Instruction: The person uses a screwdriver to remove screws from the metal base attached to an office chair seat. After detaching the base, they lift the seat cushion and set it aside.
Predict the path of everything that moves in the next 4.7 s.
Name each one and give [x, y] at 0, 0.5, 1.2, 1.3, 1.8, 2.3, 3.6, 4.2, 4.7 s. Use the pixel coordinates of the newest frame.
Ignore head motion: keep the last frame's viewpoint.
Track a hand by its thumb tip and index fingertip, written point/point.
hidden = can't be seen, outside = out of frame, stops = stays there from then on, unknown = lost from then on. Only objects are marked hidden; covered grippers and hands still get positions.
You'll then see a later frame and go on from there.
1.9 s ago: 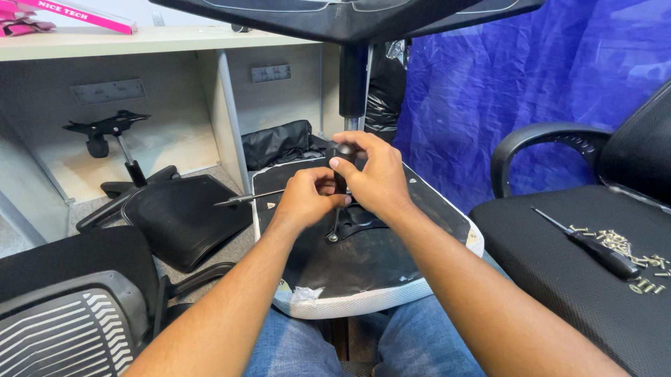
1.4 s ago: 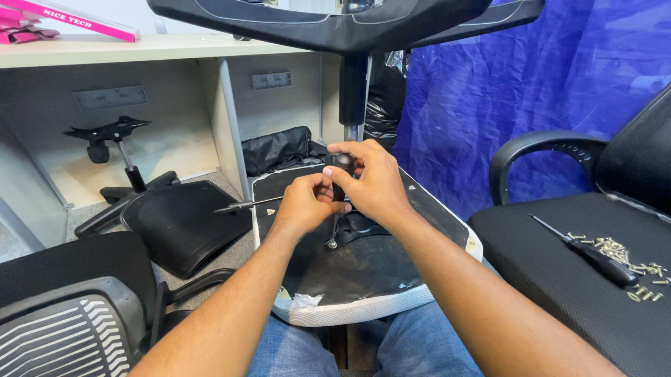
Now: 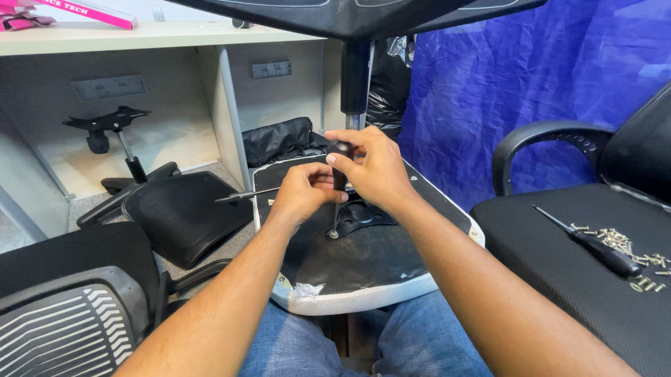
left hand: [344, 199]/[340, 177] [342, 212]/[330, 193] [345, 200]/[336, 183] [344, 199]/[339, 179] [343, 195]/[339, 174] [341, 188]/[346, 172] [344, 191]/[343, 170] [350, 193]/[342, 175] [348, 193]/[327, 182]

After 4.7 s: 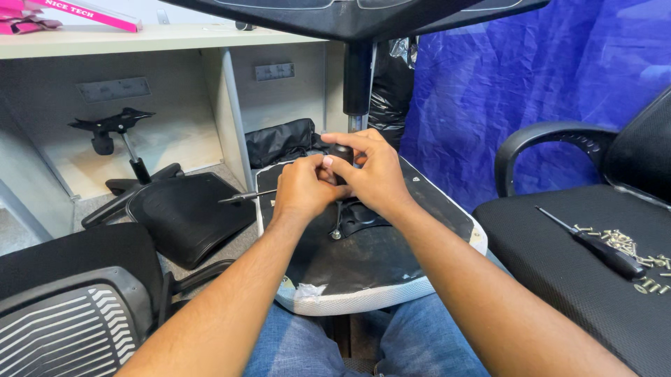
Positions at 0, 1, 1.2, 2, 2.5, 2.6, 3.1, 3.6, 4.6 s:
black-handled screwdriver: [342, 181] [341, 177] [341, 177] [343, 179] [340, 179] [339, 179] [347, 179] [390, 203] [381, 232]
left hand: [351, 192]/[330, 181] [346, 187]/[344, 171] [351, 189]/[335, 177] [350, 195]/[338, 178] [346, 197]/[339, 182] [348, 200]/[331, 188] [330, 226]/[332, 207] [334, 238]/[333, 228] [332, 234]/[332, 226]
right hand: [331, 164]/[327, 139] [340, 146]/[329, 131] [332, 154]/[331, 137] [333, 158]/[330, 135] [337, 154]/[328, 129] [330, 162]/[327, 133] [352, 151]/[351, 126] [409, 171]/[415, 164] [386, 217]/[387, 208]

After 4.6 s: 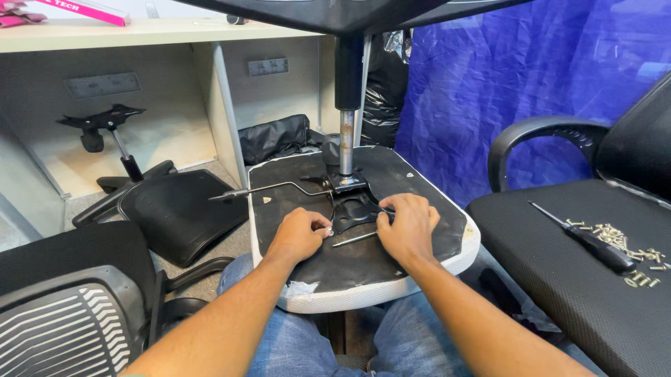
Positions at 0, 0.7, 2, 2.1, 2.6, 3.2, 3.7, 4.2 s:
black-handled screwdriver: [377, 231] [394, 228] stops
left hand: [328, 233]/[328, 225] [318, 219]/[321, 228] [322, 233]/[319, 218] [323, 232]/[319, 218] [322, 234]/[322, 221] [328, 237]/[327, 223] [313, 229]/[317, 229] [320, 223]/[319, 223]
right hand: [382, 216]/[383, 206] [323, 233]/[330, 228] [332, 227]/[324, 223] [329, 231]/[326, 220] [330, 226]/[328, 227] [333, 235]/[333, 225] [331, 237]/[332, 225] [331, 223]/[332, 225]

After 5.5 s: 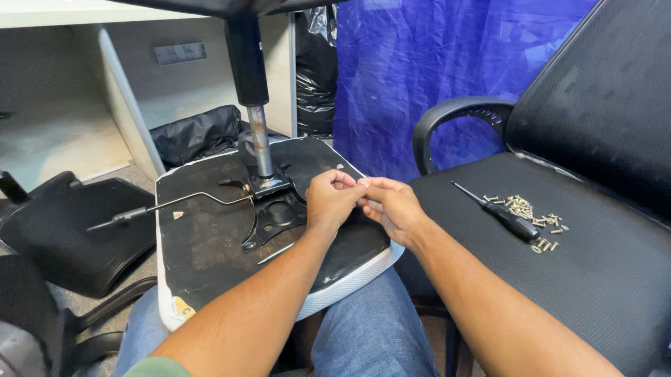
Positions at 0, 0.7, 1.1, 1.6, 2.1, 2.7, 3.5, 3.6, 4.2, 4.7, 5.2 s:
black-handled screwdriver: [291, 247] [291, 247] [291, 247] [291, 247] [291, 247] [291, 247] [312, 233] [309, 232] [470, 207] [479, 207] [479, 207]
metal screw with washer: hidden hidden hidden [509, 229] [538, 235] hidden hidden hidden hidden hidden hidden
left hand: [365, 183]/[355, 184] [427, 193]/[417, 188] [468, 205]/[458, 200] [506, 230]/[506, 224] [521, 243]/[534, 217] [464, 213]/[476, 202] [268, 196]/[266, 178] [260, 197]/[258, 180] [271, 194]/[261, 175] [283, 194]/[260, 172] [281, 200]/[258, 167]
right hand: [365, 187]/[361, 184] [426, 191]/[421, 189] [476, 205]/[470, 201] [519, 227]/[514, 221] [548, 235]/[540, 224] [522, 197]/[516, 190] [326, 235]/[313, 217] [332, 244]/[317, 227] [469, 219]/[478, 205] [394, 204]/[396, 191] [291, 196]/[301, 196]

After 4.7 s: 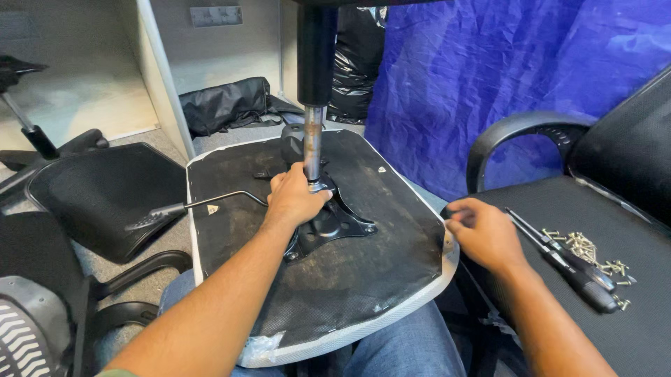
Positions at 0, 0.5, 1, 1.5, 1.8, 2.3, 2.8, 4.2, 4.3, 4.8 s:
wheeled chair base with gas lift and mounting plate: [315, 98] [317, 98] [313, 99] [309, 65] [302, 57] [302, 54] [287, 54] [290, 112] [290, 107] [340, 110]
left hand: [328, 196]/[305, 167] [324, 202]/[305, 162] [308, 202]/[304, 181] [308, 174]/[305, 157] [308, 156]/[306, 139] [314, 146]/[309, 134] [341, 214]/[302, 179] [339, 240]/[314, 210] [340, 240]/[314, 209] [334, 237]/[310, 209]
right hand: [451, 225]/[453, 209] [336, 198]/[345, 197] [335, 199]/[345, 205] [339, 176]/[350, 176] [327, 157]/[340, 158] [304, 169]/[316, 161] [297, 132]/[311, 121] [315, 96]/[320, 99] [317, 97]/[324, 101] [362, 98]/[373, 106]

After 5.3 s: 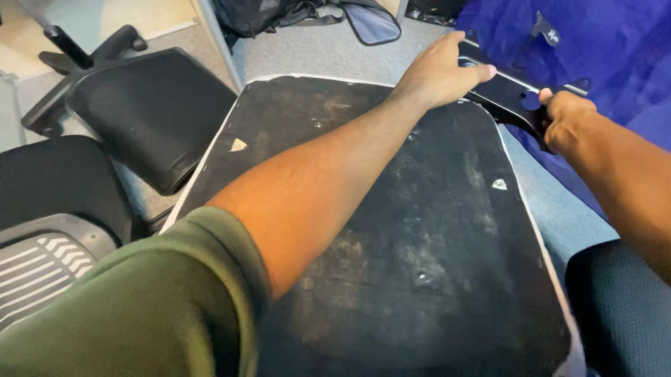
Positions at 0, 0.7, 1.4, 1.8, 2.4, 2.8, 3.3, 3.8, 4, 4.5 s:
wheeled chair base with gas lift and mounting plate: [501, 92] [513, 115] [521, 134] stops
white-edged seat cushion with black underside: [372, 215] [372, 215] [377, 228] [372, 272] [350, 294] [327, 267] [278, 219] [284, 223] [287, 229] [270, 219]
left hand: [491, 66]/[457, 24] [478, 132]/[458, 105] [287, 172]/[255, 129] [244, 243]/[242, 209] [211, 257]/[224, 252] [191, 234]/[205, 238] [144, 216]/[165, 222] [130, 211]/[147, 213] [134, 208]/[145, 214] [118, 203]/[127, 211]
right hand: [545, 89]/[546, 105] [542, 120]/[530, 136] [522, 194]/[489, 213] [507, 232]/[502, 227] [496, 222]/[486, 223] [478, 210]/[477, 209] [417, 167]/[416, 175] [421, 181]/[427, 188] [427, 188]/[420, 199] [415, 163]/[407, 180]

